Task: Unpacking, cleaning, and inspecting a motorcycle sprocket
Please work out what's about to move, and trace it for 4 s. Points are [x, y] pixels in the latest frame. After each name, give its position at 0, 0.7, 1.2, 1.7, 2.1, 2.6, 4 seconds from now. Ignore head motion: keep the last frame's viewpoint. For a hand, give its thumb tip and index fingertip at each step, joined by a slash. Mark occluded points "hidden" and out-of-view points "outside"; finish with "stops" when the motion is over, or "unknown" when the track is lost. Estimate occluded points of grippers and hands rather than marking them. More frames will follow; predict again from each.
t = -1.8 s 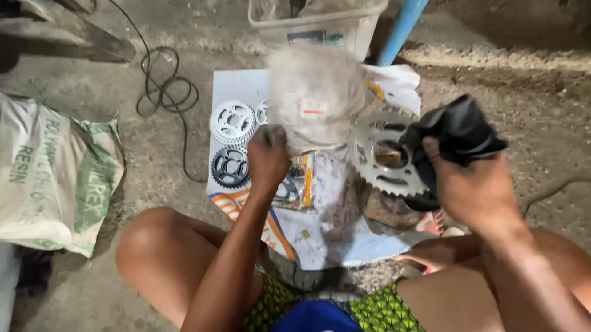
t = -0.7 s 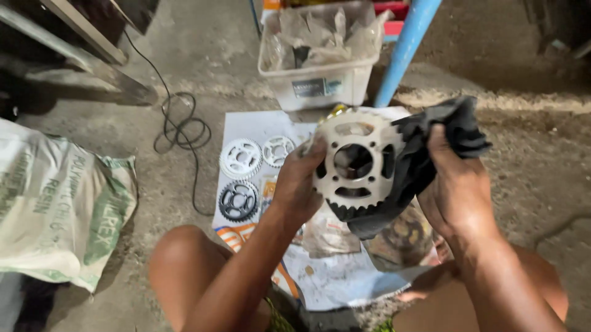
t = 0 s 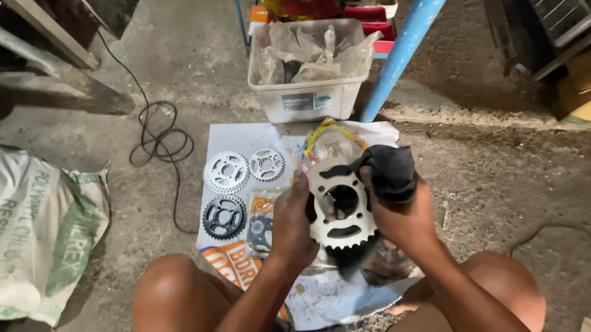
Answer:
large silver sprocket: [340, 202] [319, 193] [330, 198] [321, 196] [320, 199] [274, 172] [333, 212]
black cloth glove used as a rag: [386, 184] [394, 196] [401, 175] [395, 184] [390, 191] [409, 175] [381, 189]
left hand: [295, 168]/[327, 193] [265, 170]/[297, 178] [279, 164]/[312, 180] [265, 162]/[304, 167] [266, 165]/[297, 175] [222, 157]/[249, 154] [293, 178]/[313, 201]
right hand: [357, 174]/[369, 170] [401, 163]/[392, 166] [399, 168]/[372, 160] [396, 180]/[369, 170] [401, 176]/[367, 169] [424, 170]/[414, 151] [381, 200]/[373, 195]

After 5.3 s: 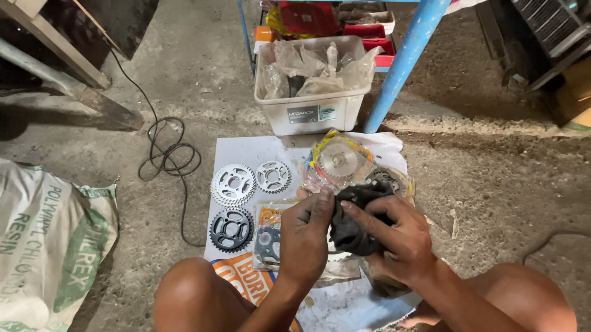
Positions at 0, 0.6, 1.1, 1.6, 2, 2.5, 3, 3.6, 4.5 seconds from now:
large silver sprocket: [344, 214] [346, 218] [339, 210] [343, 214] [327, 207] [341, 215] [343, 217] [345, 216] [329, 214]
black cloth glove used as a rag: [358, 218] [380, 197] [357, 205] [360, 224] [426, 187] [399, 194] [396, 182] [402, 191] [386, 198]
left hand: [327, 195]/[330, 227] [310, 187]/[320, 220] [307, 191]/[321, 205] [314, 195]/[322, 215] [286, 191]/[298, 212] [290, 181]/[314, 192] [293, 182]/[317, 193] [294, 183]/[317, 197] [282, 178]/[296, 199]
right hand: [355, 241]/[348, 207] [384, 200]/[379, 175] [367, 226]/[363, 187] [369, 222]/[362, 186] [459, 199]/[464, 192] [473, 181]/[391, 156] [393, 187]/[381, 185] [440, 176]/[393, 162] [376, 192]/[380, 213]

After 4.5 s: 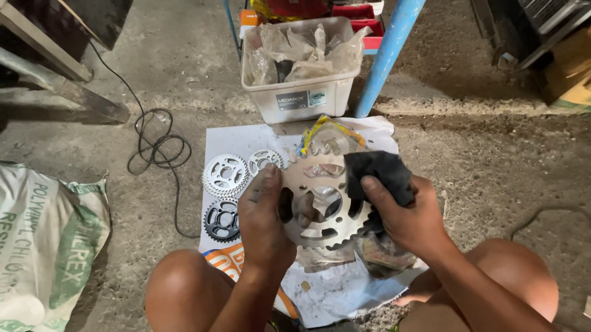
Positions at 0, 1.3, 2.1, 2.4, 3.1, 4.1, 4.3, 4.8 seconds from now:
large silver sprocket: [321, 203] [310, 192] [324, 202] [325, 204] [313, 198] [321, 198] [319, 196] [325, 199]
black cloth glove used as a rag: [379, 184] [370, 196] [367, 211] [374, 204] [356, 212] [363, 213] [355, 217] [366, 212]
left hand: [271, 168]/[287, 188] [245, 165]/[276, 173] [272, 171]/[291, 193] [276, 170]/[293, 193] [271, 176]/[292, 198] [280, 181]/[293, 199] stops
right hand: [368, 179]/[373, 200] [362, 203]/[357, 185] [369, 219]/[358, 196] [377, 207]/[369, 181] [347, 210]/[349, 199] [353, 211]/[363, 180] [351, 208]/[352, 197] [362, 191]/[370, 185]

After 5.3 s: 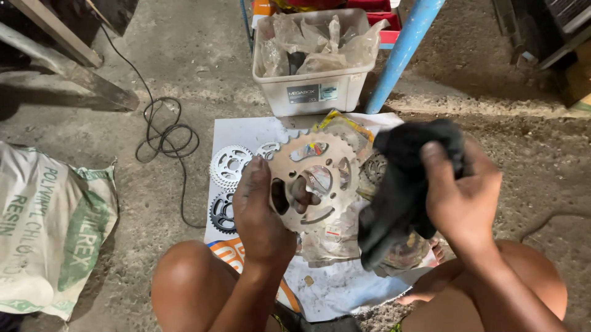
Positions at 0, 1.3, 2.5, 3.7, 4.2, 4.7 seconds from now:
large silver sprocket: [313, 183] [319, 184] [321, 193] stops
black cloth glove used as a rag: [406, 189] [394, 205] [368, 206] [365, 209] [369, 211] [361, 215]
left hand: [259, 166]/[279, 174] [253, 163]/[293, 158] [263, 171]/[307, 162] [268, 169]/[305, 154] stops
right hand: [430, 156]/[425, 146] [421, 170]/[399, 172] [364, 217]/[360, 202] [369, 203]/[358, 200] [367, 201]/[358, 201] [361, 213]/[356, 208]

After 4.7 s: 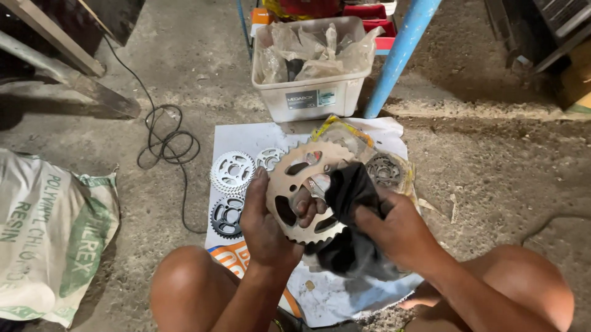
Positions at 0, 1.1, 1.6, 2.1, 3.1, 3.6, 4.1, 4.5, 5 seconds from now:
large silver sprocket: [317, 193] [326, 192] [329, 190] [315, 185] [319, 178] [316, 173] [294, 170] [297, 169] [334, 193]
black cloth glove used as a rag: [355, 214] [383, 183] [343, 213] [342, 210] [367, 203] [331, 253] [367, 195] [356, 197] [386, 182]
left hand: [256, 172]/[300, 157] [277, 169]/[306, 172] [319, 192]/[326, 197] [272, 174]/[287, 195] [307, 180]/[314, 170] [292, 172]/[305, 171] [230, 155]/[265, 155] [236, 162]/[269, 152] [292, 173]/[321, 174]
right hand: [355, 212]/[351, 207] [382, 178]/[386, 187] [350, 233]/[334, 217] [351, 227]/[330, 202] [350, 227]/[331, 203] [345, 226]/[331, 201] [396, 170]/[377, 178] [383, 176]/[359, 188] [377, 182]/[374, 189]

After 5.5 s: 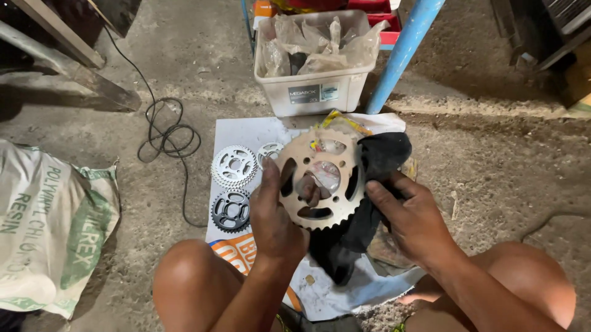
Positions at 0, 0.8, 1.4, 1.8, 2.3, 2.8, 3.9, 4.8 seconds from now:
large silver sprocket: [321, 180] [309, 174] [313, 171] [324, 173] [324, 176] [323, 175] [334, 180] [336, 185]
black cloth glove used as a rag: [368, 203] [341, 237] [340, 221] [326, 266] [330, 244] [359, 225] [339, 256] [335, 269]
left hand: [261, 159]/[298, 161] [252, 166]/[288, 163] [261, 169]/[291, 166] [289, 183]/[316, 183] [285, 182]/[307, 170] [278, 179]/[310, 195] [322, 196]/[326, 178] [325, 198]/[329, 183]
right hand: [366, 182]/[360, 187] [356, 219]/[347, 188] [343, 232]/[329, 203] [344, 234]/[329, 209] [346, 235]/[329, 205] [392, 217]/[383, 192] [348, 222]/[333, 196] [346, 238]/[326, 200]

